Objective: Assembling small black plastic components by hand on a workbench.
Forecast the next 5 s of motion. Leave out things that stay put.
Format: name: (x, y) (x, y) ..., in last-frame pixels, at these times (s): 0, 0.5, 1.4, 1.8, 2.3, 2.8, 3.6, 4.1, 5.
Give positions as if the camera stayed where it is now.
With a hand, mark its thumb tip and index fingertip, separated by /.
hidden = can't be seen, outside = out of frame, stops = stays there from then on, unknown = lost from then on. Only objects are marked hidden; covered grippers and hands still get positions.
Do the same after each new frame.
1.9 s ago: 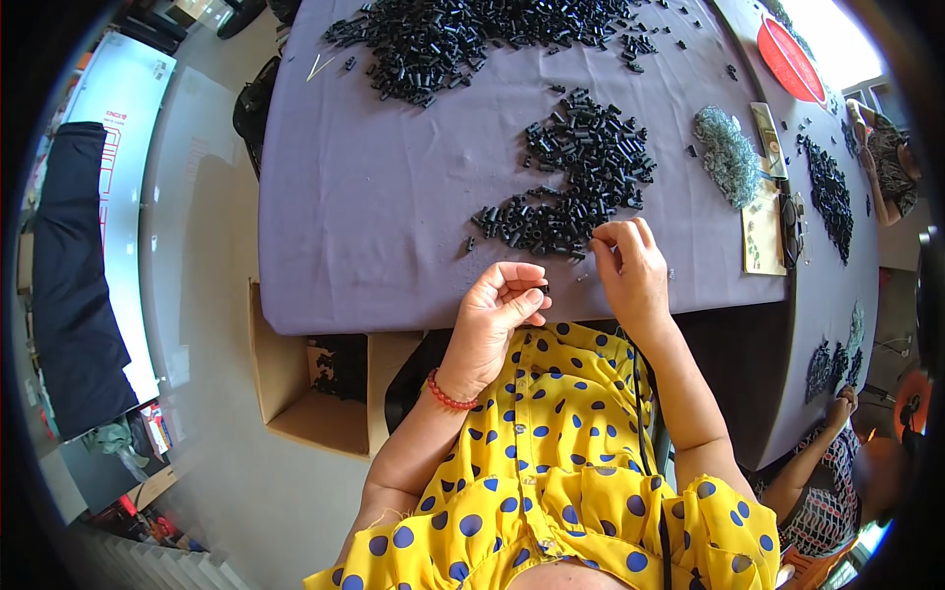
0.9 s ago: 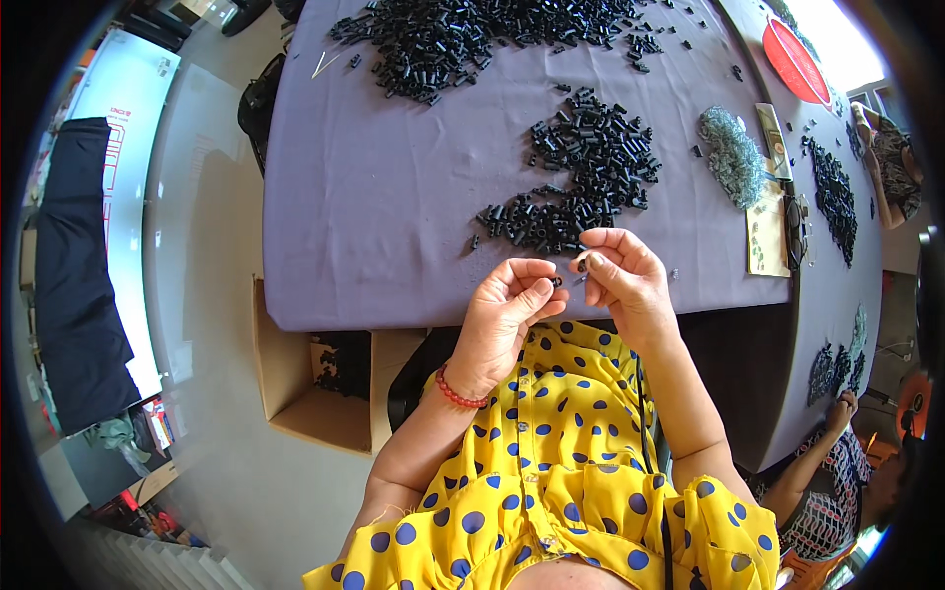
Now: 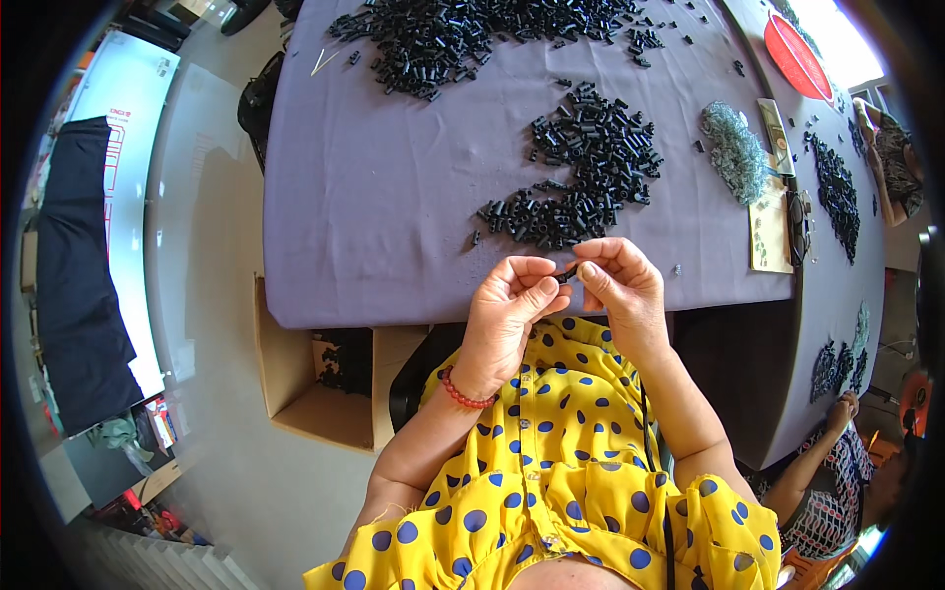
black plastic barrel: (561, 277) (562, 281) (565, 299) (565, 298) (563, 292) (569, 294) (560, 305) (417, 246) (415, 250)
black plastic plunger: (573, 270) (571, 274) (569, 294) (568, 292) (566, 284) (572, 285) (563, 299) (420, 242) (419, 243)
left hand: (547, 281)/(546, 266) (551, 282)/(554, 266) (551, 290)/(552, 277) (552, 289)/(551, 276) (548, 286)/(546, 267) (554, 287)/(555, 267) (548, 298)/(553, 274) (421, 252)/(407, 226) (512, 222)/(507, 211)
right hand: (581, 267)/(579, 248) (581, 268)/(575, 254) (579, 293)/(574, 281) (575, 292)/(570, 278) (565, 307)/(569, 273) (567, 303)/(574, 264) (555, 319)/(560, 278) (591, 276)/(580, 260) (598, 280)/(597, 267)

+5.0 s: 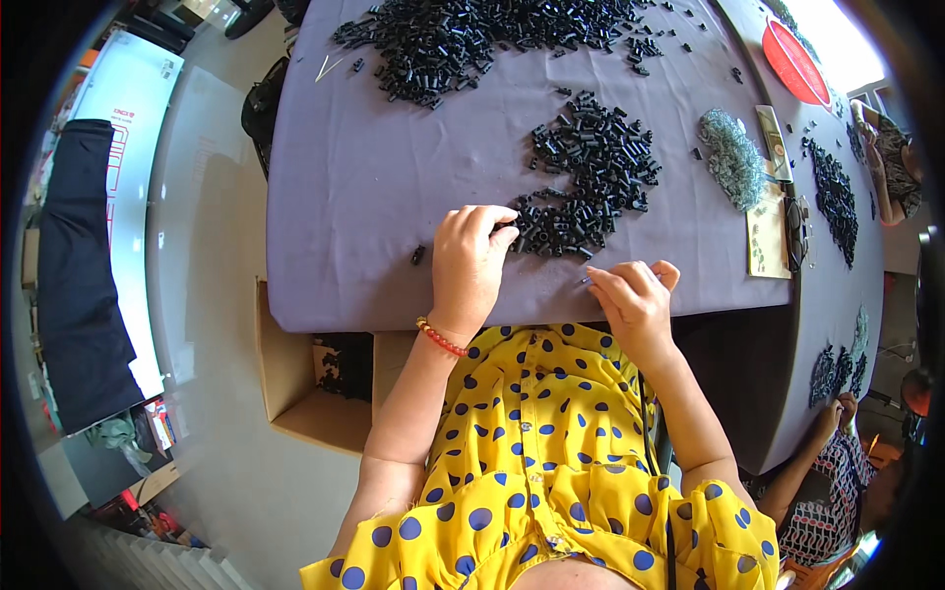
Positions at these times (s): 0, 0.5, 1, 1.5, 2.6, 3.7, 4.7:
black plastic barrel: (511, 224) (554, 287) (563, 298) (563, 301) (563, 297) stops
small metal spring: (585, 280) (588, 285) (567, 295) hidden hidden hidden hidden
black plastic plunger: hidden hidden hidden hidden (578, 252) (573, 289) (569, 283)
left hand: (512, 229)/(508, 218) (546, 287)/(555, 271) (556, 293)/(564, 276) (555, 295)/(561, 280) (555, 293)/(561, 281) (551, 298)/(555, 280) (555, 284)/(554, 269)
right hand: (597, 287)/(596, 274) (592, 289)/(596, 282) (576, 301)/(574, 293) (577, 303)/(568, 281) (585, 254)/(588, 248) (576, 294)/(571, 280) (562, 306)/(572, 271)

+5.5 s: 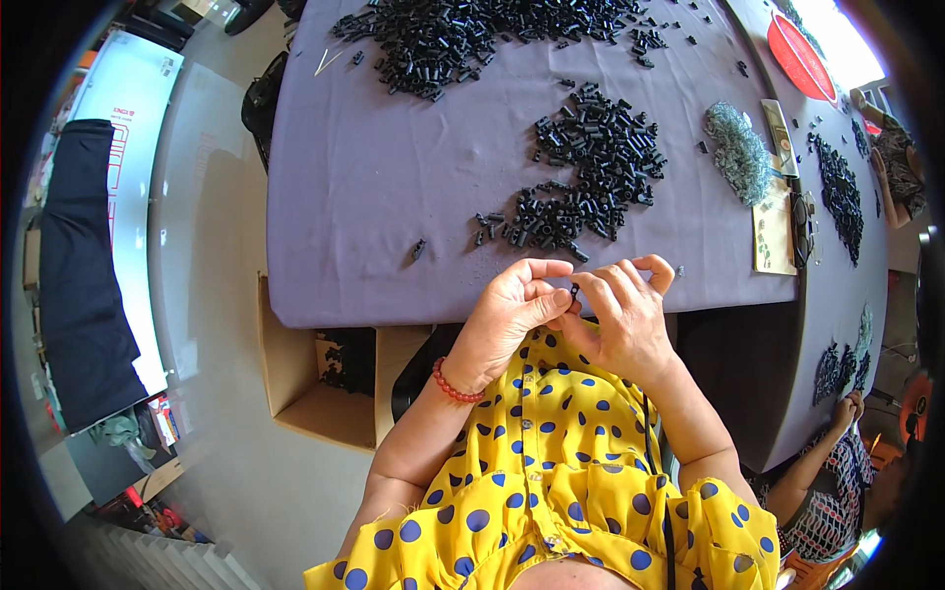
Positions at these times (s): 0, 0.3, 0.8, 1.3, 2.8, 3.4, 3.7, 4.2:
black plastic barrel: (573, 295) (573, 300) (574, 313) hidden (407, 258) stops
black plastic plunger: (576, 288) (576, 294) (575, 307) hidden (408, 252) stops
black plastic barrel: hidden hidden hidden hidden hidden hidden (533, 244) (579, 294)
left hand: (563, 289)/(567, 267) (564, 291)/(567, 271) (564, 295)/(576, 277) (436, 256)/(402, 230) (513, 223)/(512, 212) (501, 225)/(505, 198) (527, 252)/(538, 230) (582, 300)/(583, 289)
right hand: (560, 309)/(576, 279) (562, 314)/(576, 287) (565, 317)/(576, 302) (590, 282)/(586, 261) (653, 279)/(654, 265) (673, 275)/(677, 273) (648, 263)/(653, 267) (655, 260)/(660, 245)

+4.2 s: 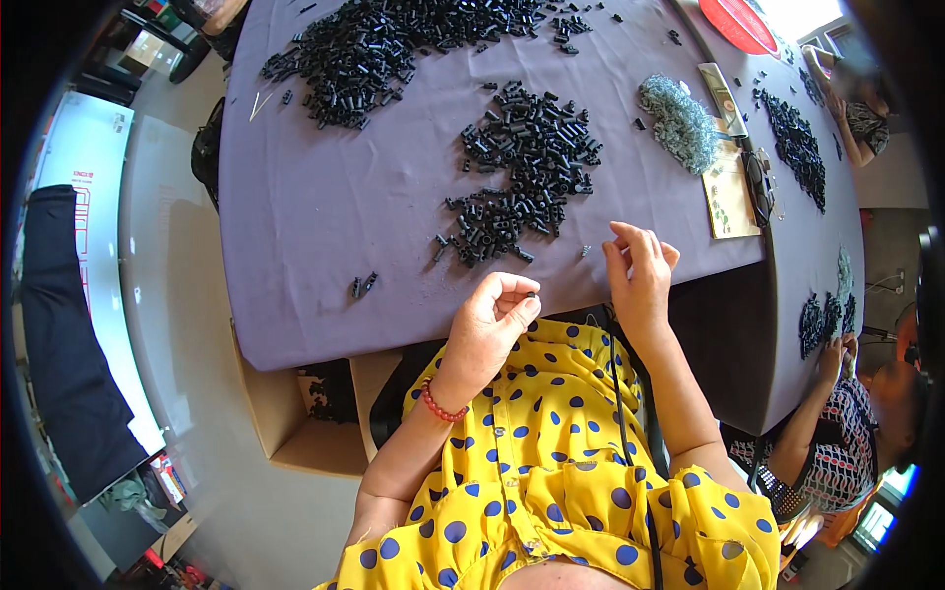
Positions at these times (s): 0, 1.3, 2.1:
black plastic barrel: (532, 295) (551, 281) (511, 279)
small metal spring: (586, 251) (562, 280) (531, 282)
left hand: (536, 301)/(535, 289) (560, 285)/(551, 275) (520, 287)/(516, 269)
right hand: (607, 248)/(609, 232) (570, 276)/(575, 275) (573, 268)/(577, 265)

